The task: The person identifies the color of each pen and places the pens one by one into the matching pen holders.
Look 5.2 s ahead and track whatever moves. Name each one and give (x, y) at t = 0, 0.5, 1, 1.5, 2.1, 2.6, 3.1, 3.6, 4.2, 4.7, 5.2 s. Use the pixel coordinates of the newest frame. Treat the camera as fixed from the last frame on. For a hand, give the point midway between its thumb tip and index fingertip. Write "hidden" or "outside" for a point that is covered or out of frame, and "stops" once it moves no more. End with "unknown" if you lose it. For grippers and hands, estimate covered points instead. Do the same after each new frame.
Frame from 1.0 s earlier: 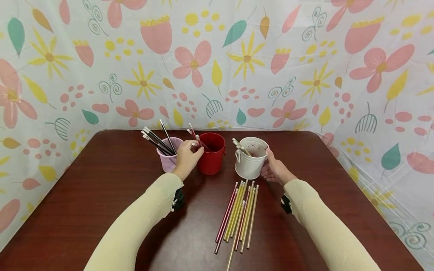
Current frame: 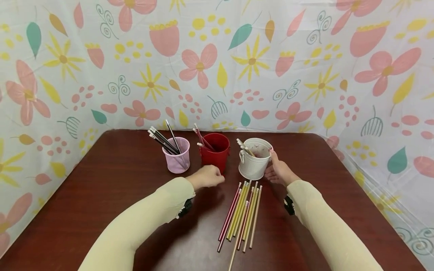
red pencil: (229, 212) (229, 212) (221, 208) (220, 187) (223, 143) (209, 122) (208, 131) (204, 135) (206, 141) stops

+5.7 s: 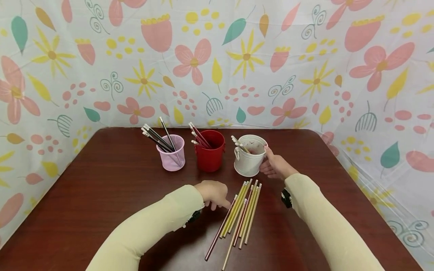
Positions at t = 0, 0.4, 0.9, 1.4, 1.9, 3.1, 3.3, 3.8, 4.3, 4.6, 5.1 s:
red pencil: (221, 227) (221, 227) (205, 230) (206, 203) (188, 153) (199, 139) (199, 139) (201, 142) stops
left hand: (231, 207) (233, 211) (224, 218) (220, 195) (191, 151) (202, 138) (203, 140) (207, 145) (207, 145) (207, 146) (203, 141)

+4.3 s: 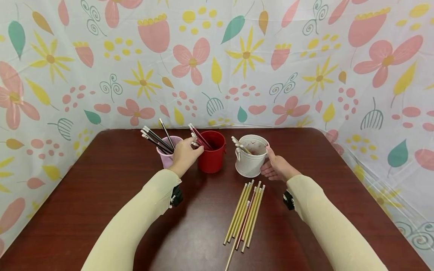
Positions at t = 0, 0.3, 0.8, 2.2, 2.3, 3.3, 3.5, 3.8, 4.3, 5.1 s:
red pencil: (245, 220) (245, 220) (245, 220) (245, 220) (245, 220) (247, 212) (245, 204) (241, 193) (231, 162) (201, 116)
left hand: (207, 146) (207, 147) (203, 142) (257, 197) (257, 200) (258, 203) (256, 197) (251, 187) (241, 163) (215, 117)

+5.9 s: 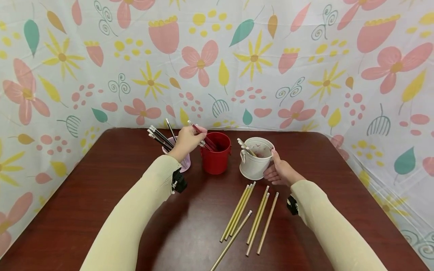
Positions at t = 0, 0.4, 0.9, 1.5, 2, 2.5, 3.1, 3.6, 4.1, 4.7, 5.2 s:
gold pencil: (268, 223) (268, 223) (268, 223) (268, 223) (268, 223) (268, 223) (268, 224) (281, 209) (274, 171) (289, 129) (277, 135)
left hand: (213, 133) (210, 137) (212, 136) (191, 157) (173, 158) (175, 158) (176, 161) stops
right hand: (275, 163) (275, 163) (276, 164) (276, 163) (278, 161) (283, 191) (281, 202) (286, 188) (287, 158) (307, 119) (291, 128)

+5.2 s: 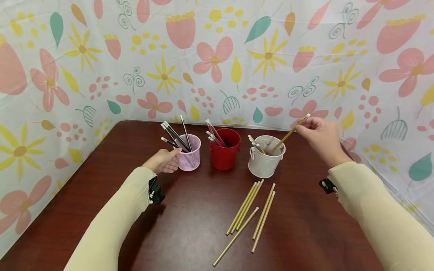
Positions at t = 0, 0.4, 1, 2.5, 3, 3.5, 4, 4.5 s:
gold pencil: (290, 133) (281, 143) (272, 148) (258, 145) stops
gold pencil: (264, 221) (264, 221) (264, 221) (264, 221) (264, 221) (273, 223) (283, 224) (287, 209)
right hand: (304, 127) (291, 139) (281, 147) (283, 198) (281, 196) (279, 194) (278, 193) (286, 178)

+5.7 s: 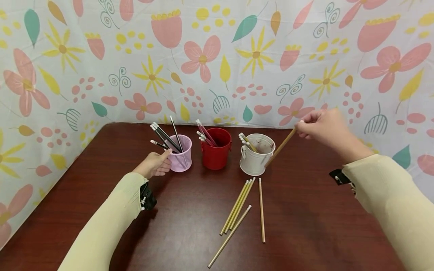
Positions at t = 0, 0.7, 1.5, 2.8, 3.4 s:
gold pencil: (283, 145) (287, 110) (270, 136) (262, 148) (262, 148)
right hand: (305, 129) (309, 96) (286, 123) (273, 152) (272, 198)

